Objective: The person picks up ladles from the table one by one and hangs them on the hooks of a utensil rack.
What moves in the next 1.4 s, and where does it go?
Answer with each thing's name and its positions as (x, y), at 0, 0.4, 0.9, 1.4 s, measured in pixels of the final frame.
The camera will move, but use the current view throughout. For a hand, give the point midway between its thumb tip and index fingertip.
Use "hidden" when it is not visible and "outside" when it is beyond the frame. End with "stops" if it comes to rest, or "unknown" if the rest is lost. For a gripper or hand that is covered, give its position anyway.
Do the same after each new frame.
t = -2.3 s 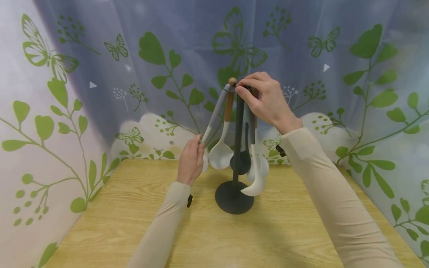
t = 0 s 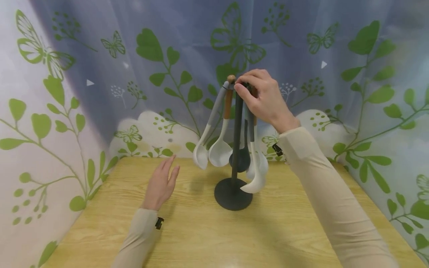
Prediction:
right hand: (236, 88) (236, 88) (244, 78) (261, 94)

